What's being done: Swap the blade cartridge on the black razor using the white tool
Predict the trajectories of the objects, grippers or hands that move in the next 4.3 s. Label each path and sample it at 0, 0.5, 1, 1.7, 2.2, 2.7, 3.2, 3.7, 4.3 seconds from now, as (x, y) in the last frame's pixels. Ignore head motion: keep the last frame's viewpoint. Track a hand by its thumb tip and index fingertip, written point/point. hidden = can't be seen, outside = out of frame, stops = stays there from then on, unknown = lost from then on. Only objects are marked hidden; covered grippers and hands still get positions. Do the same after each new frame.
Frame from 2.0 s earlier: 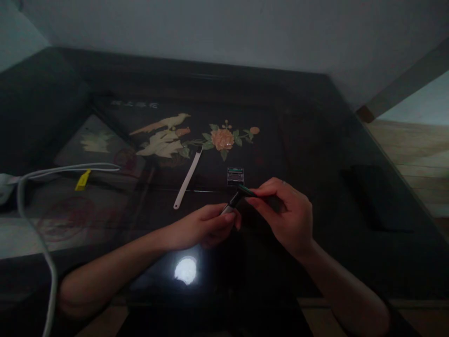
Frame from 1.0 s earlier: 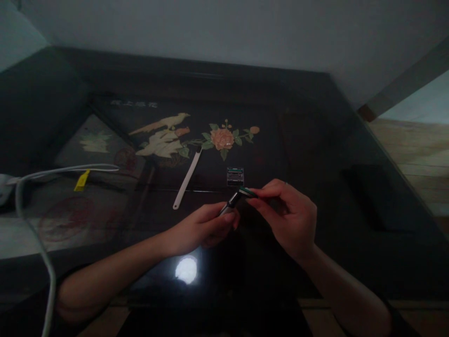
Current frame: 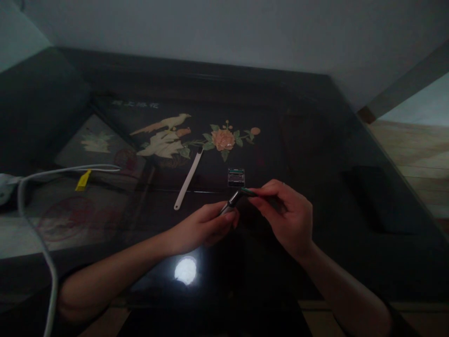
black razor with silver handle: (233, 201) (241, 195) (237, 182) (246, 191) (282, 169) (270, 178) (270, 182) (273, 183) (273, 184)
left hand: (239, 214)/(232, 226) (242, 216)/(238, 220) (238, 204)/(236, 210) (242, 215)/(239, 221) (241, 214)/(241, 222) (244, 223)/(242, 230) (243, 224)/(242, 230) stops
right hand: (249, 198)/(250, 198) (259, 186)/(260, 186) (244, 190)/(242, 185) (238, 195)/(241, 198) (275, 168)/(278, 174) (267, 176)/(270, 183) (269, 178)/(271, 185) (270, 179)/(274, 185) (272, 179)/(276, 187)

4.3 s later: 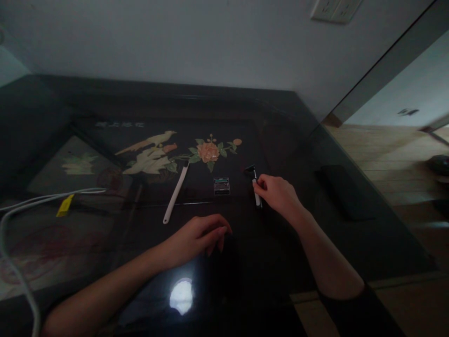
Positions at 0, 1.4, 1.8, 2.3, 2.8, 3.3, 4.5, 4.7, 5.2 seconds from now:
clear blade cartridge case: (222, 186) (222, 186) (220, 190) (222, 209) (222, 213) (222, 215) stops
left hand: (227, 229)/(230, 236) (229, 228)/(230, 236) (212, 207)/(218, 209) (216, 219)/(220, 199) (218, 224)/(222, 204) (217, 224)/(220, 207) (216, 217)/(217, 213) (218, 220)/(219, 217) (217, 219)/(217, 218)
right hand: (255, 184)/(259, 191) (224, 195)/(226, 175) (225, 199)/(227, 182) (229, 220)/(227, 202) (230, 209)/(223, 206) (230, 208)/(223, 206) (221, 215)/(225, 218) (220, 217)/(228, 221) (221, 213)/(222, 215)

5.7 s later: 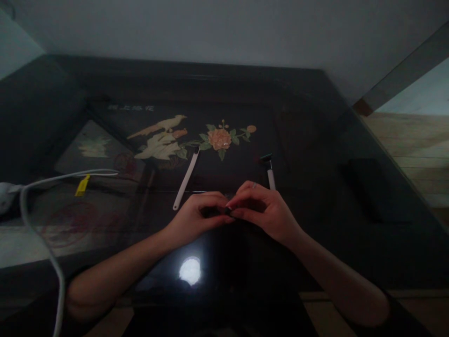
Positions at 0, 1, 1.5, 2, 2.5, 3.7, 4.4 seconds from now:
left hand: (237, 217)/(234, 216) (223, 200)/(220, 212) (223, 200)/(221, 213) (220, 197)/(227, 197) (221, 201)/(229, 197) (223, 205)/(231, 196) (223, 205)/(230, 198)
right hand: (228, 211)/(226, 210) (235, 196)/(234, 199) (229, 204)/(232, 207) (238, 197)/(239, 200) (234, 203)/(235, 205) (233, 203)/(233, 198) (234, 203)/(235, 199)

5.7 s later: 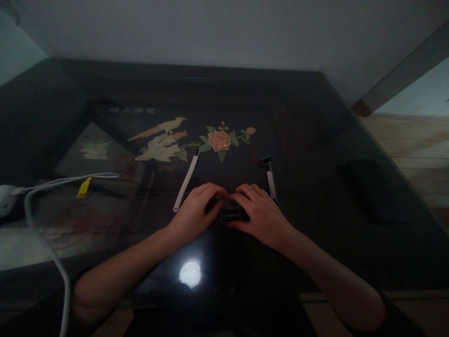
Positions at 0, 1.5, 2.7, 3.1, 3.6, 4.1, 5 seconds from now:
clear blade cartridge case: (230, 214) (291, 177) hidden (295, 179) stops
long white tool: (186, 181) (186, 181) (194, 187) (207, 190) (245, 179) (245, 181) (245, 184)
left hand: (219, 201)/(226, 198) (219, 199)/(225, 198) (199, 181)/(202, 176) (210, 186)/(214, 185) (245, 175)/(247, 173) (246, 174)/(246, 173) (245, 175)/(244, 170)
right hand: (229, 223)/(228, 200) (289, 187)/(283, 171) (276, 184)/(269, 187) (267, 193)/(262, 196) (259, 200)/(253, 203) (248, 217)/(242, 220) (249, 217)/(243, 219)

